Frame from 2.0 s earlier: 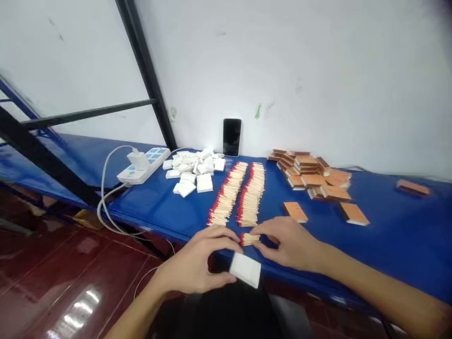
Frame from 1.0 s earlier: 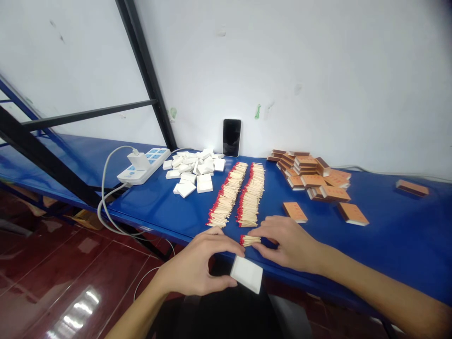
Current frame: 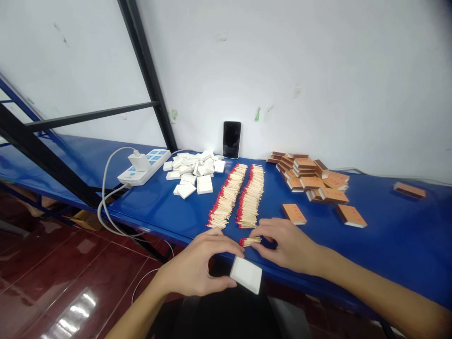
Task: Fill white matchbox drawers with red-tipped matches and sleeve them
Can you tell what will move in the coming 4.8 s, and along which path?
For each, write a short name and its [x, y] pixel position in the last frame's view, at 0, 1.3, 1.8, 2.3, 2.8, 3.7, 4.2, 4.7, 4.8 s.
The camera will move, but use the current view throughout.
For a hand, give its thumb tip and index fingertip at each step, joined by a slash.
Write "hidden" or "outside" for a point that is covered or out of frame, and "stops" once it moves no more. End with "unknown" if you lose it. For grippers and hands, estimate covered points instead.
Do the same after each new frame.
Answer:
white matchbox drawer: [246, 275] [247, 270] [247, 266] [247, 264] [247, 264] [247, 262] [248, 260] stops
bunch of red-tipped matches: [250, 242] [252, 239] [253, 239] [255, 241] [255, 241] [255, 239] [257, 237] [251, 258] [251, 260]
left hand: [236, 291]/[247, 261] [237, 284]/[246, 258] [237, 279]/[246, 255] [237, 275]/[247, 254] [237, 275]/[246, 254] [238, 274]/[246, 253] [238, 271]/[245, 250] [246, 273]/[247, 250] [246, 272]/[247, 250]
right hand: [255, 242]/[251, 244] [258, 241]/[254, 241] [260, 242]/[256, 242] [259, 244]/[262, 244] [259, 241]/[261, 242] [260, 238]/[262, 243] [261, 236]/[263, 243] [256, 259]/[256, 264] [254, 262]/[255, 265]

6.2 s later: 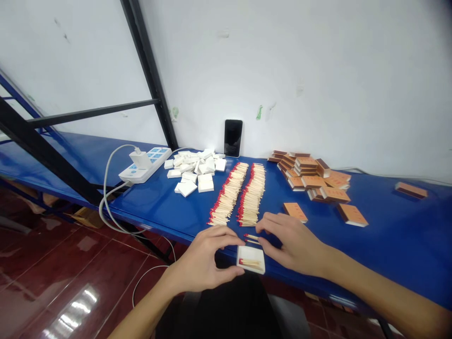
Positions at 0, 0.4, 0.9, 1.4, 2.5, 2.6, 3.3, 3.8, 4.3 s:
white matchbox drawer: [251, 259] [251, 261] [249, 259] [249, 260] [249, 255] [248, 252] [249, 248] stops
bunch of red-tipped matches: [249, 263] [249, 256] [249, 253] [248, 252] [247, 248] stops
small bunch of red-tipped matches: [253, 238] [255, 237] [255, 237] [256, 236] [257, 233] [257, 234] [249, 252] stops
left hand: [243, 272]/[247, 248] [242, 273]/[247, 252] [239, 272]/[245, 249] [240, 271]/[246, 251] [240, 266]/[244, 247] [240, 263]/[244, 244] stops
right hand: [261, 237]/[261, 240] [260, 239]/[261, 241] [260, 236]/[260, 240] [260, 235]/[260, 240] [263, 234]/[262, 236] [262, 235]/[262, 238] [257, 248]/[255, 252] [258, 250]/[257, 256] [262, 249]/[260, 257]

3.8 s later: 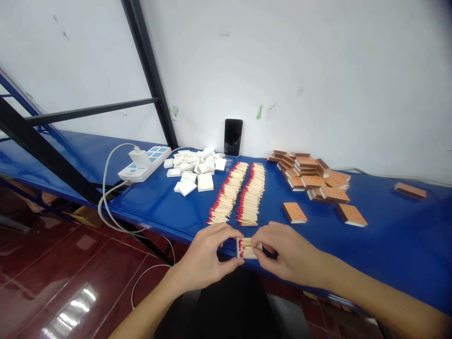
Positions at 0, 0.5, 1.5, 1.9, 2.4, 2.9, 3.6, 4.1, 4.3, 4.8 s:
right hand: [257, 249]/[256, 256] [261, 249]/[259, 256] [261, 257]/[257, 264] [261, 256]/[249, 254] [260, 265]/[249, 263] [260, 264]/[247, 259] [260, 264]/[249, 261] [261, 263]/[247, 260] [261, 268]/[247, 264] [260, 261]/[247, 260]

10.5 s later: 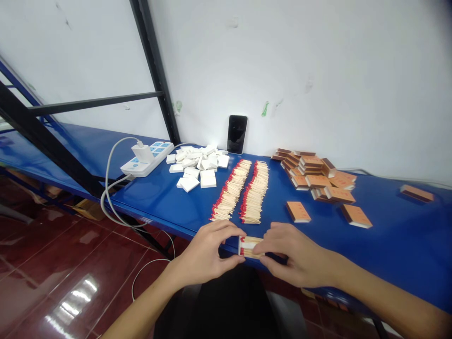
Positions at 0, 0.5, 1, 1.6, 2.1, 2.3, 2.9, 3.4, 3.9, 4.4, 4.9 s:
right hand: [263, 257]/[255, 262] [263, 252]/[252, 253] [262, 257]/[252, 257] [263, 257]/[253, 258] [267, 233]/[259, 236] [263, 224]/[257, 225] [256, 221]/[256, 218] [257, 221]/[256, 223] [258, 221]/[257, 225] [259, 224]/[255, 224] [258, 225]/[254, 228]

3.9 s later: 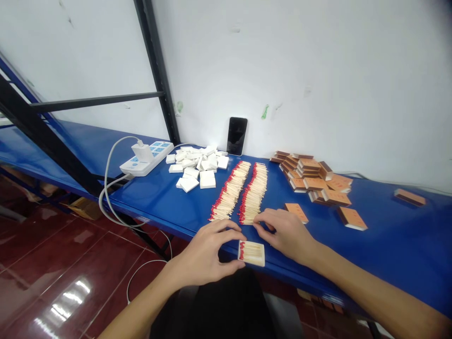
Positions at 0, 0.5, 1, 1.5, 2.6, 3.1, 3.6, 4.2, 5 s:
few red-tipped matches: [249, 223] [250, 226] [250, 226] [250, 227] [250, 228] [249, 230] [249, 232] stops
right hand: [257, 222]/[256, 227] [257, 225]/[253, 225] [256, 226]/[253, 229] [257, 227]/[253, 228] [256, 228]/[251, 227] [257, 230]/[253, 232] [258, 229]/[255, 232] [259, 229]/[259, 235] [265, 230]/[264, 233]

